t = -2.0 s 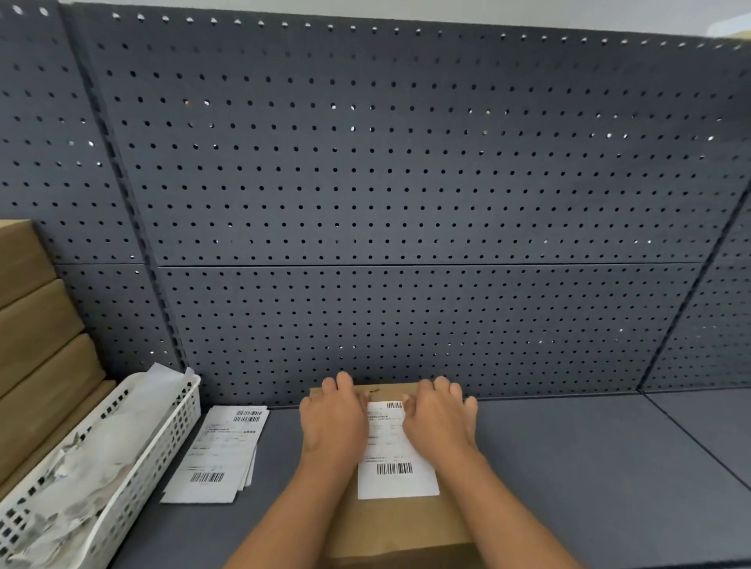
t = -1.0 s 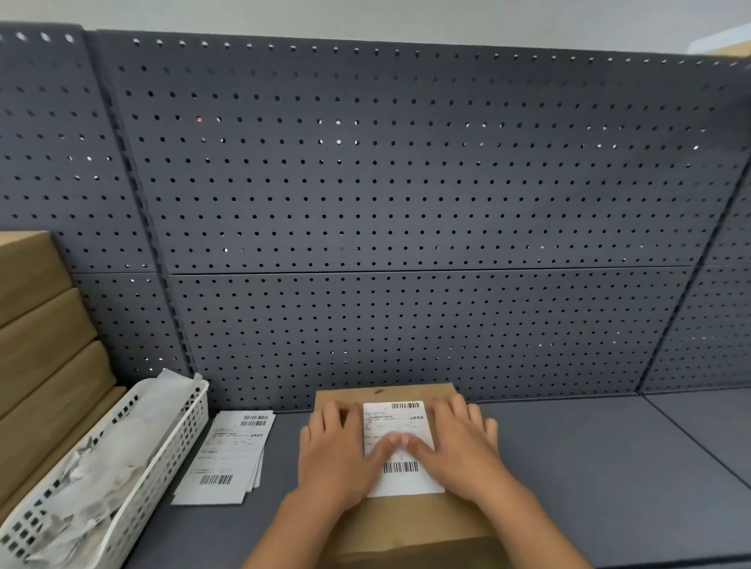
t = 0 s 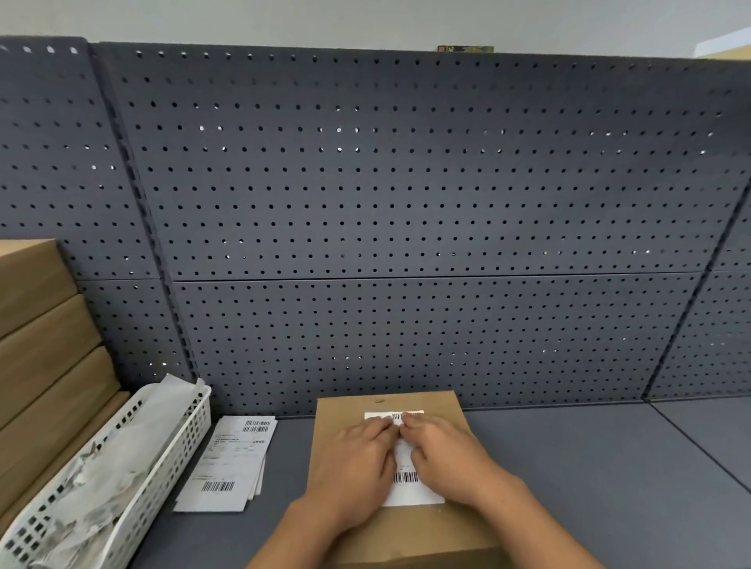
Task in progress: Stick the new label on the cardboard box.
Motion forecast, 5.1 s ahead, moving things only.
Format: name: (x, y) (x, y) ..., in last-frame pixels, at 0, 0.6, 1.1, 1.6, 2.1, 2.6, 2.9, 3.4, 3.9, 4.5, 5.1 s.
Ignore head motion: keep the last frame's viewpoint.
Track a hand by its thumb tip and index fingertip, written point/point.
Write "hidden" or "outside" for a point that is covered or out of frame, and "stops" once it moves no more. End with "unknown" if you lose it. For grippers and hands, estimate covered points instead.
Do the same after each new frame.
cardboard box with intact shipping label: (400, 479) (400, 479) (400, 479) (400, 479) (400, 479) (400, 479) (400, 479) (400, 479) (400, 479) (398, 483) (384, 491)
left hand: (390, 448)/(402, 417) (392, 463)/(400, 441) (399, 470)/(402, 453) (399, 493)/(404, 468) (396, 511)/(407, 501) (395, 502)/(407, 490) (348, 476)/(338, 429) (340, 504)/(290, 460) (334, 506)/(322, 504) (336, 503)/(333, 496) (309, 511)/(315, 512)
right hand: (420, 439)/(400, 419) (424, 464)/(397, 448) (417, 472)/(399, 471) (442, 478)/(410, 452) (427, 493)/(398, 481) (432, 498)/(402, 470) (466, 463)/(451, 443) (463, 486)/(503, 442) (469, 491)/(463, 493) (472, 496)/(471, 486) (452, 515)/(455, 498)

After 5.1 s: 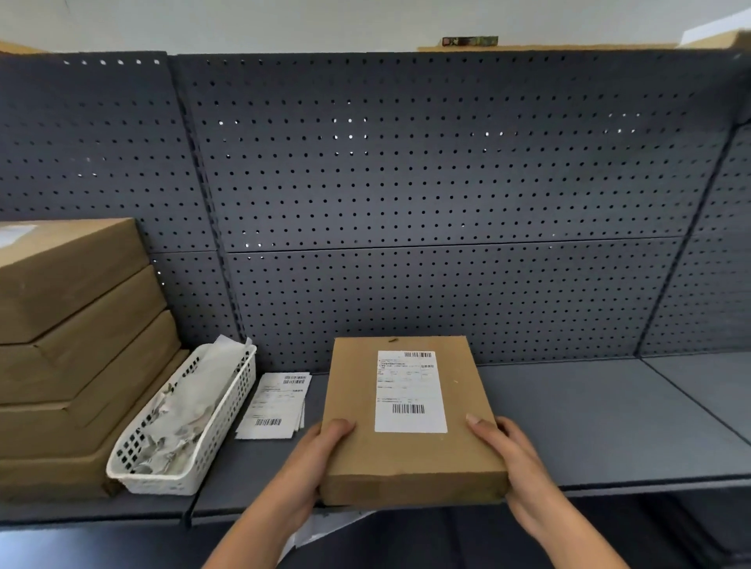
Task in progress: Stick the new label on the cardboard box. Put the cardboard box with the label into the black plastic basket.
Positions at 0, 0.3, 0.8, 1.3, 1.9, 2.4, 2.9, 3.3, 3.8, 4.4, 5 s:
cardboard box with intact shipping label: (410, 412) (406, 417) (411, 426) (465, 449) (664, 568) outside outside outside outside outside outside
left hand: (352, 421)/(355, 427) (347, 421)/(350, 429) (350, 423)/(357, 427) (397, 432)/(405, 433) (562, 500)/(563, 505) outside outside outside outside outside outside
right hand: (466, 417)/(468, 416) (466, 424)/(469, 424) (475, 441)/(477, 442) (548, 497)/(535, 485) outside outside outside outside outside outside outside

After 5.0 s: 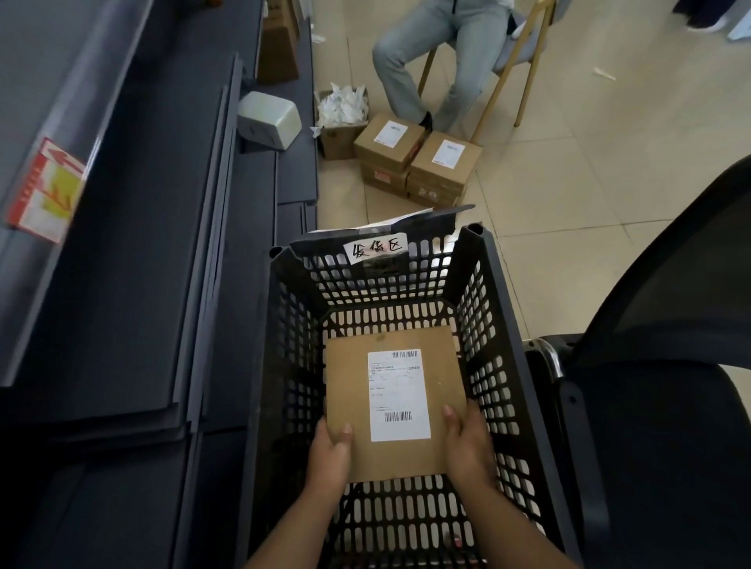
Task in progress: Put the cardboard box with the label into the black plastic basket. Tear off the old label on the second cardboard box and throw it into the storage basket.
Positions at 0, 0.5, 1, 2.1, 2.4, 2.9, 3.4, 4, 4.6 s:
cardboard box with intact shipping label: (395, 404) (396, 405) (389, 463) (389, 463) (389, 463) (389, 463) (389, 463) hidden hidden
left hand: (345, 424)/(336, 411) (346, 425)/(332, 408) (357, 411)/(355, 402) unknown
right hand: (449, 404)/(460, 399) (446, 410)/(456, 414) (422, 406)/(424, 403) unknown

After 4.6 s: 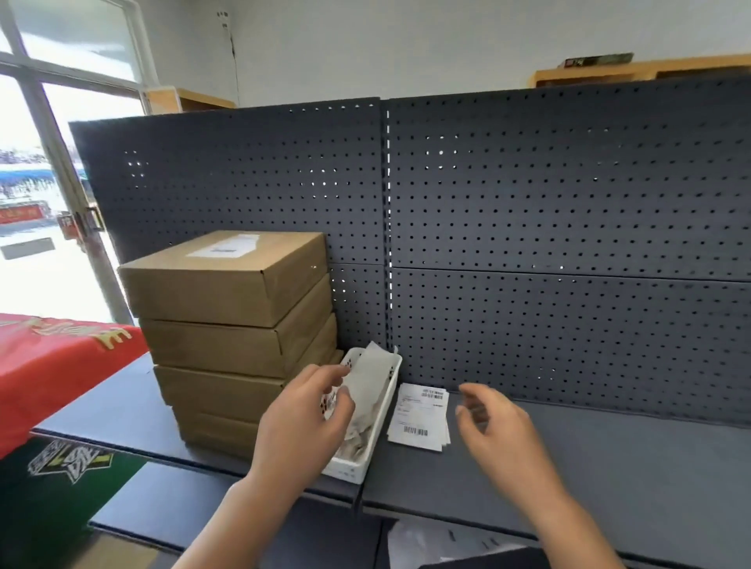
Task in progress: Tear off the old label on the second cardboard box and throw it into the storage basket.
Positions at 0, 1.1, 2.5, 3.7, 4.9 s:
cardboard box with torn label: (229, 270) (229, 270) (247, 265) (513, 344) (602, 445)
left hand: (346, 389)/(352, 372) (95, 229)/(116, 276) (147, 240)/(164, 259) (432, 338)/(440, 332) (552, 433)/(526, 421)
right hand: (460, 407)/(456, 389) (264, 237)/(294, 231) (302, 244)/(291, 247) (617, 347)/(606, 332) (686, 467)/(673, 442)

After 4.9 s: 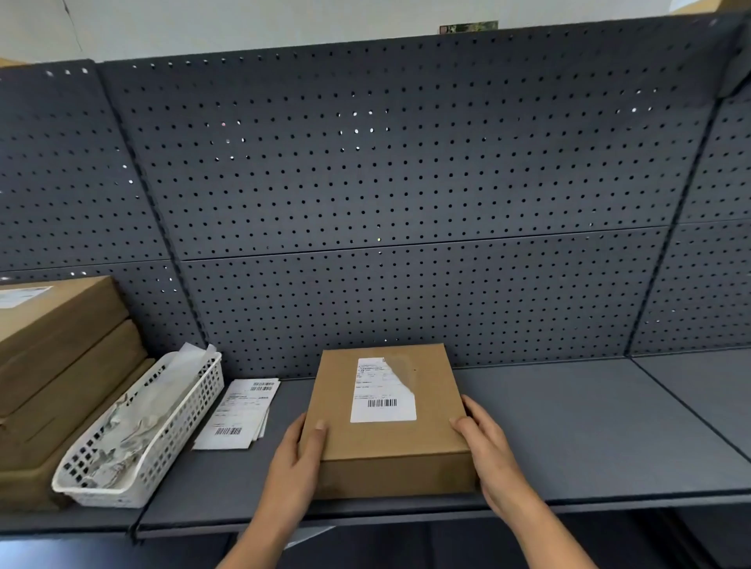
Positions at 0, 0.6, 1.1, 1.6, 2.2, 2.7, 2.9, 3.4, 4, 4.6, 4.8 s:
left hand: (322, 416)/(314, 406) (320, 420)/(310, 403) (342, 407)/(342, 380) stops
right hand: (453, 419)/(450, 397) (452, 423)/(456, 396) (430, 411)/(423, 398) (409, 412)/(404, 401) (409, 404)/(409, 405) (406, 412)/(403, 401) (407, 411)/(403, 403) (407, 412)/(407, 411) (407, 409)/(410, 411) (407, 411)/(408, 412) (413, 406)/(415, 410)

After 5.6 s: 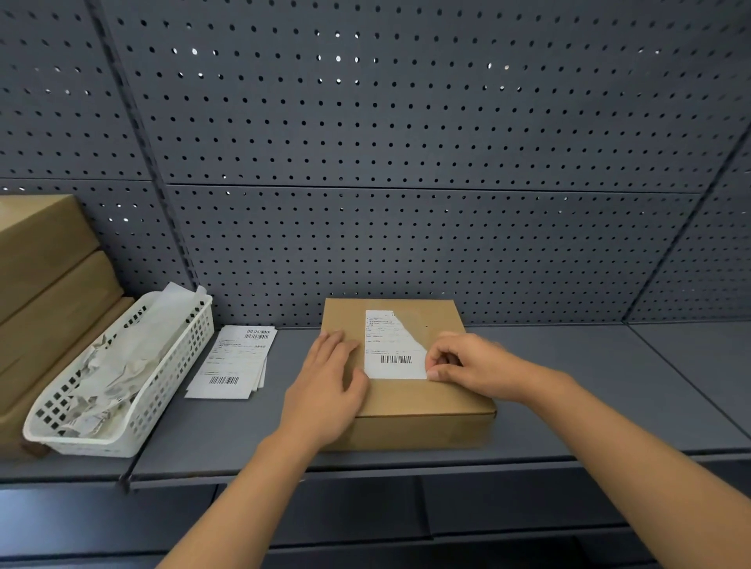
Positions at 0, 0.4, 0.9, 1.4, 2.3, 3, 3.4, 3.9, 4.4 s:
left hand: (359, 364)/(358, 337) (358, 364)/(359, 338) (359, 364)/(360, 338) (359, 362)/(360, 337) (342, 360)/(353, 338) stops
right hand: (427, 374)/(431, 372) (438, 367)/(435, 373) (430, 360)/(431, 363) (433, 344)/(431, 352) (366, 368)/(363, 372) (365, 366)/(363, 374) (365, 372)/(366, 377) stops

